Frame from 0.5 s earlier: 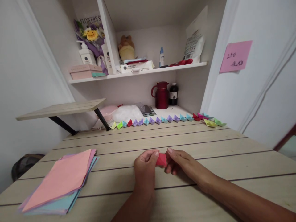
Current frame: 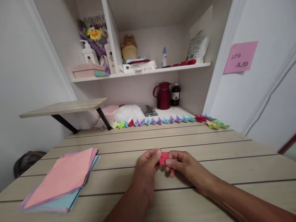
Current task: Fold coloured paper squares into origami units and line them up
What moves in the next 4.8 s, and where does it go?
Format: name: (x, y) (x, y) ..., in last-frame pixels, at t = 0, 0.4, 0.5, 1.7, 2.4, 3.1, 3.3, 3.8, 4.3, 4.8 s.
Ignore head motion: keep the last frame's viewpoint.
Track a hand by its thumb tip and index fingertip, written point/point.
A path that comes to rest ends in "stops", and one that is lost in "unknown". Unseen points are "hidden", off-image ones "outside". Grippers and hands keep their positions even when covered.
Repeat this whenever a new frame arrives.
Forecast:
red folded origami paper: (164, 158) (165, 153) (165, 155) (166, 149) (165, 155) (167, 149) (166, 152) (162, 153) (166, 155) (166, 158)
left hand: (162, 151)/(161, 151) (166, 152)/(168, 157) (166, 155)/(169, 160) (165, 154)/(170, 161) (166, 155)/(169, 161) (165, 151)/(166, 153) (167, 153)/(167, 156) (162, 153)/(163, 154) (165, 159)/(166, 155) (162, 161)/(166, 155)
right hand: (165, 161)/(168, 168) (165, 158)/(168, 166) (164, 160)/(168, 167) (167, 153)/(171, 161) (165, 160)/(174, 168) (168, 153)/(172, 162) (166, 157)/(171, 167) (169, 153)/(166, 148) (169, 155)/(169, 157) (169, 160)/(165, 155)

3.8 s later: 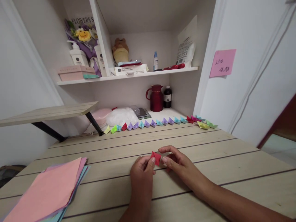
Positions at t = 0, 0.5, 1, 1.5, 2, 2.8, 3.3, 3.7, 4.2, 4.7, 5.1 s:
red folded origami paper: (156, 158) (160, 160) (160, 163) (160, 165) (161, 163) (163, 155) (162, 161) (160, 160) (158, 161) (158, 166) (159, 164)
left hand: (155, 159)/(157, 159) (159, 164)/(160, 160) (156, 167)/(160, 160) (153, 168)/(158, 163) (159, 167)/(164, 160) (157, 162)/(161, 160) (157, 156)/(161, 164) (157, 157)/(159, 160) (155, 155)/(158, 158) (155, 155)/(162, 160) (154, 155)/(160, 158)
right hand: (162, 158)/(160, 152) (163, 160)/(163, 163) (164, 165)/(160, 160) (163, 168)/(159, 159) (162, 164)/(165, 164) (165, 154)/(165, 158) (165, 159)/(162, 163) (164, 162)/(159, 153) (163, 163)/(161, 156) (163, 168)/(159, 150) (166, 161)/(159, 154)

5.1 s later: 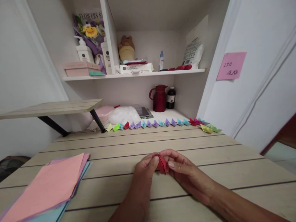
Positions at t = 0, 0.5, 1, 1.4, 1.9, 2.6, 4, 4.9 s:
left hand: (157, 156)/(162, 159) (154, 155)/(159, 162) (165, 165)/(161, 156) (160, 164)/(161, 165) (161, 166)/(164, 168) (158, 167)/(163, 166) (157, 167)/(160, 168) (159, 167)/(161, 171)
right hand: (169, 163)/(162, 156) (164, 166)/(167, 166) (167, 160)/(168, 159) (165, 160)/(164, 162) (166, 162)/(166, 168) (165, 166)/(164, 171) (164, 168)/(160, 167) (165, 167)/(163, 169)

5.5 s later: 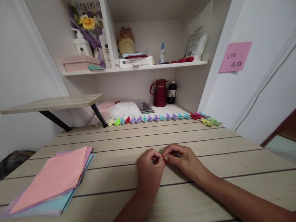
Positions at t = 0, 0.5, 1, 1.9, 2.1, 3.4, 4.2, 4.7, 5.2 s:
red folded origami paper: (164, 158) (163, 159) (162, 160) (163, 160) (162, 160) (161, 158) (163, 158) (159, 161) (158, 160)
left hand: (160, 159)/(162, 162) (157, 156)/(160, 158) (156, 158)/(156, 153) (154, 162)/(159, 160) (156, 161)/(159, 159) (160, 162)/(162, 160) (158, 163)/(161, 160) (158, 164)/(158, 159) (158, 164)/(157, 157)
right hand: (166, 158)/(164, 158) (166, 155)/(166, 156) (165, 155)/(165, 157) (166, 155)/(167, 158) (167, 156)/(168, 157) (166, 159)/(162, 155) (168, 163)/(159, 155) (166, 161)/(161, 160) (166, 162)/(162, 161)

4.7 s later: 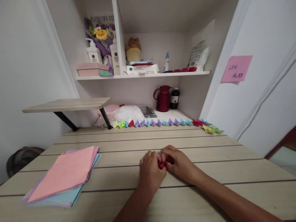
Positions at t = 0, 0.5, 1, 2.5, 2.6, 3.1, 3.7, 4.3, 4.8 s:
left hand: (161, 167)/(161, 162) (161, 167)/(160, 159) (161, 167)/(160, 162) (160, 166)/(160, 163) (161, 166)/(160, 164) (165, 174)/(162, 167) (163, 170)/(163, 168) (164, 170)/(162, 166) (160, 164)/(161, 166)
right hand: (169, 165)/(164, 163) (169, 165)/(165, 164) (168, 165)/(162, 162) (168, 163)/(161, 163) (168, 163)/(162, 163) (170, 164)/(165, 165) (170, 163)/(167, 169) (170, 166)/(168, 166) (169, 162)/(169, 163)

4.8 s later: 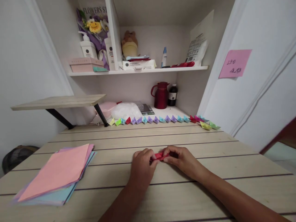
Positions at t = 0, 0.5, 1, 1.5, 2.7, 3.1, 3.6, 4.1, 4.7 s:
red folded origami paper: (158, 156) (161, 153) (160, 153) (162, 152) (161, 156) (162, 157) (159, 154) (156, 150) (164, 153)
left hand: (156, 161)/(156, 163) (157, 158)/(156, 162) (157, 156)/(154, 145) (159, 155)/(157, 158) (161, 154)/(160, 155) (162, 154)/(160, 155) (160, 150)/(158, 151) (156, 148)/(156, 150) (160, 155)/(164, 159)
right hand: (163, 159)/(164, 160) (164, 155)/(168, 154) (164, 154)/(163, 140) (163, 152)/(162, 141) (167, 144)/(165, 156) (164, 146)/(165, 158) (160, 153)/(162, 166) (158, 161)/(161, 170) (164, 159)/(161, 154)

